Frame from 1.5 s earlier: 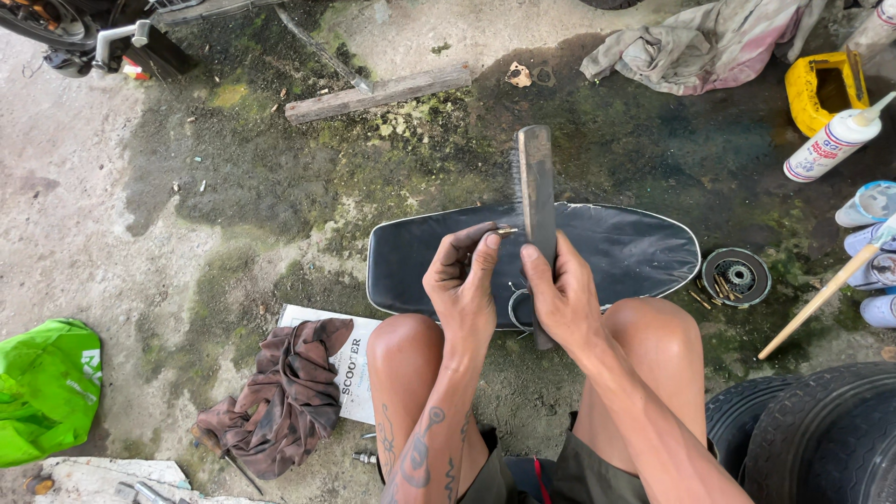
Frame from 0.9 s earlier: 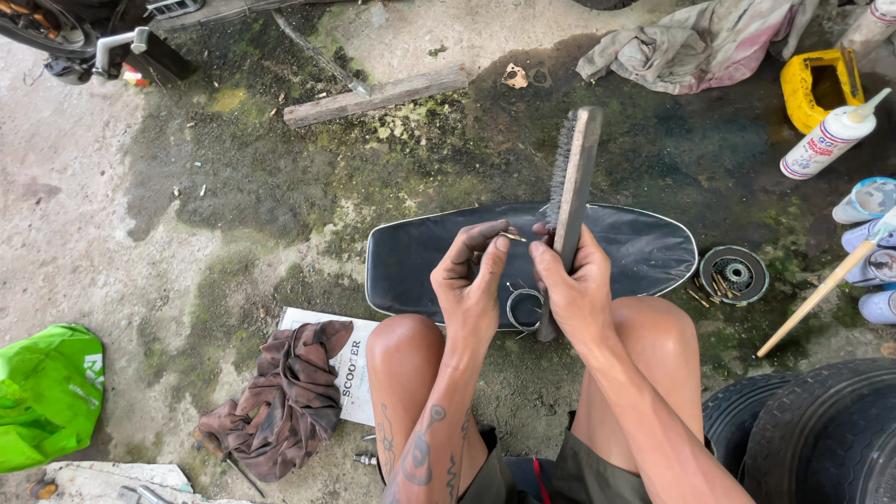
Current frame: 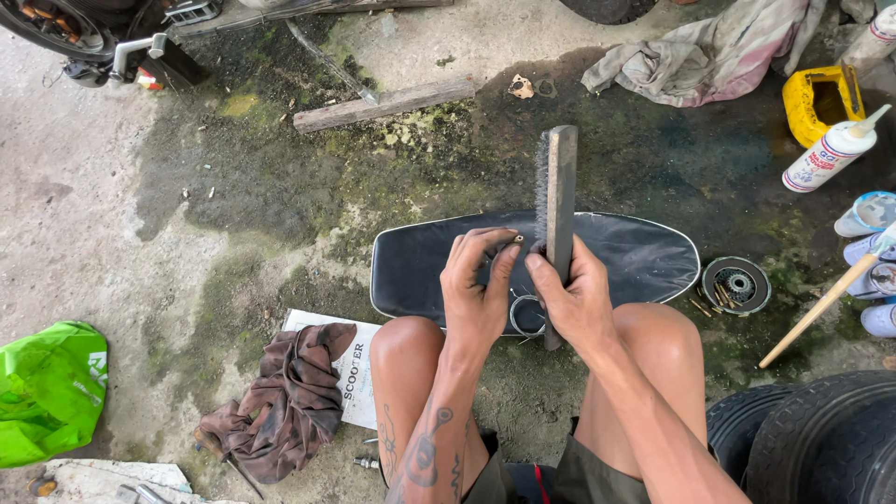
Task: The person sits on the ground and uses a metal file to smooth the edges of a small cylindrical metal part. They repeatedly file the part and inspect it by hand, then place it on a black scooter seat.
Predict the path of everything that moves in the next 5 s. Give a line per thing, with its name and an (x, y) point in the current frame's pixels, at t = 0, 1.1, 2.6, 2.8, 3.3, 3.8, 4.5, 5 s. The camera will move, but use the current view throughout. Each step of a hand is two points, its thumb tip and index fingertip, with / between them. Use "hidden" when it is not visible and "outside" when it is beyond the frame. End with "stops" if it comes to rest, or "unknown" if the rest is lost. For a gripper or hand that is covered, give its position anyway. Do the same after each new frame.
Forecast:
wooden-handled wire brush: (557, 224) (548, 227) (584, 214) (586, 214) (535, 227) (558, 227) (566, 222) (568, 225)
short brass jet: (517, 239) (522, 243) (529, 249) (530, 246) (499, 236) (519, 245) hidden hidden
left hand: (512, 243)/(513, 237) (518, 247)/(518, 242) (539, 254)/(535, 246) (534, 249)/(535, 239) (495, 236)/(496, 232) (521, 243)/(524, 238) (514, 244)/(527, 270) (517, 244)/(524, 255)
right hand: (533, 257)/(535, 263) (534, 261)/(531, 259) (544, 245)/(553, 236) (543, 246)/(554, 235) (524, 268)/(532, 259) (533, 256)/(533, 260) (535, 251)/(537, 254) (536, 246)/(541, 251)

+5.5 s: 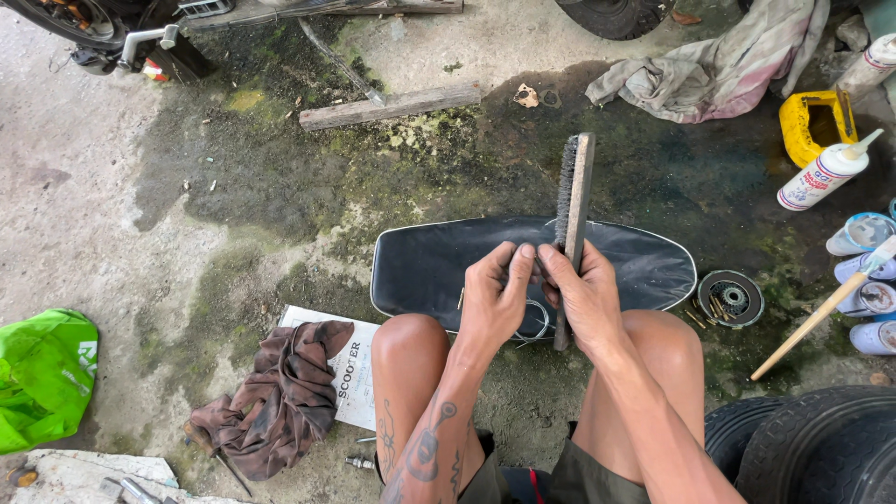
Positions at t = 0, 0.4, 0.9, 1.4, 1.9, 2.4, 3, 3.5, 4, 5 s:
wooden-handled wire brush: (573, 231) (578, 230) (583, 229) (575, 227) (596, 217) (582, 227) (580, 228) (591, 221) (615, 224) (609, 225)
short brass jet: hidden hidden hidden hidden hidden (526, 248) (511, 236) (551, 251) (500, 244) hidden
left hand: (525, 247)/(538, 276) (533, 250)/(545, 277) (532, 254)/(540, 264) (526, 259)/(531, 280) (530, 251)/(537, 267) (529, 254)/(531, 247) (504, 240)/(519, 245) (537, 251)/(545, 265) (494, 254)/(494, 252) (507, 315)/(509, 309)
right hand: (543, 246)/(550, 260) (546, 246)/(551, 260) (552, 247)/(555, 254) (547, 250)/(551, 257) (557, 245)/(563, 258) (570, 243)/(561, 269) (566, 240)/(561, 269) (557, 251)/(559, 247) (584, 234)/(590, 248) (587, 250)/(591, 262)

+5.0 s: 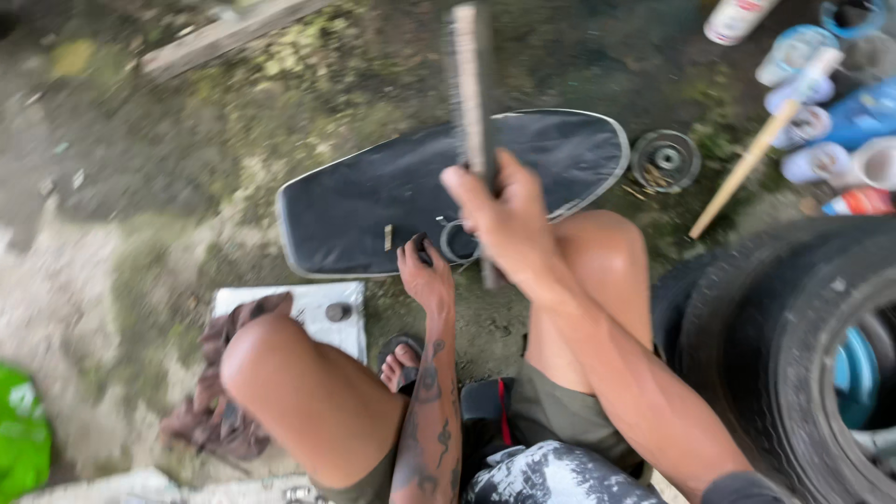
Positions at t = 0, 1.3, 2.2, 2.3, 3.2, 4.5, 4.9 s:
wooden-handled wire brush: (476, 133) (677, 208) (739, 197) (730, 200) (397, 160) (539, 216) (539, 216)
long brass jet tube: hidden hidden (578, 170) (562, 165) (349, 168) (350, 147) (359, 141)
coiled steel cable: (459, 242) (459, 242) (459, 242) (459, 242) (459, 242) (468, 235) (472, 186)
left hand: (424, 245)/(424, 238) (601, 218)/(608, 211) (571, 178)/(570, 177) (550, 171)/(551, 169) (348, 179)/(347, 169) (341, 145)/(351, 129) (354, 148)/(364, 119)
right hand: (455, 170)/(466, 183) (650, 258)/(682, 277) (709, 206)/(731, 232) (703, 211)/(728, 235) (425, 172)/(446, 178) (479, 261)/(475, 245) (456, 170)/(454, 158)

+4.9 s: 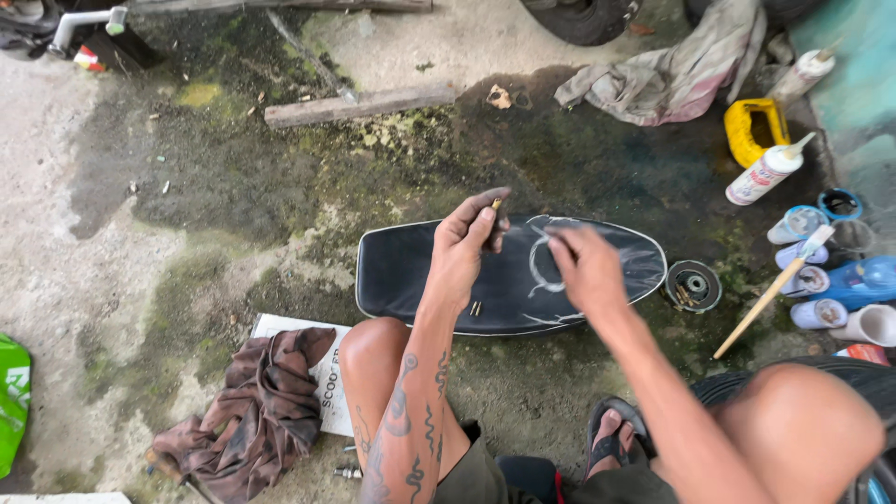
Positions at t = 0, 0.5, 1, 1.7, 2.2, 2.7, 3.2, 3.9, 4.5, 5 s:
long brass jet tube: (496, 206) (528, 213) (550, 208) (551, 217) (536, 222) (533, 206) (535, 213) (559, 214) (537, 214) (545, 225)
coiled steel cable: (556, 260) (589, 205) (625, 225) (612, 233) (591, 233) (597, 216) (601, 229) (604, 233) (587, 251) (593, 262)
left hand: (491, 210)/(503, 191) (524, 212)/(535, 202) (546, 210)/(559, 203) (557, 221)/(550, 209) (522, 209)/(525, 228) (524, 197)/(520, 211) (527, 208)/(517, 217) (550, 211)/(552, 230) (541, 213)/(541, 212) (547, 224)/(555, 215)
right hand: (549, 244)/(546, 235) (583, 203)/(579, 195) (612, 214)/(609, 204) (623, 214)/(601, 203) (587, 209)/(573, 203) (585, 202)/(573, 195) (587, 213)/(586, 195) (588, 208)/(581, 210) (576, 217)/(568, 218) (596, 230)/(587, 226)

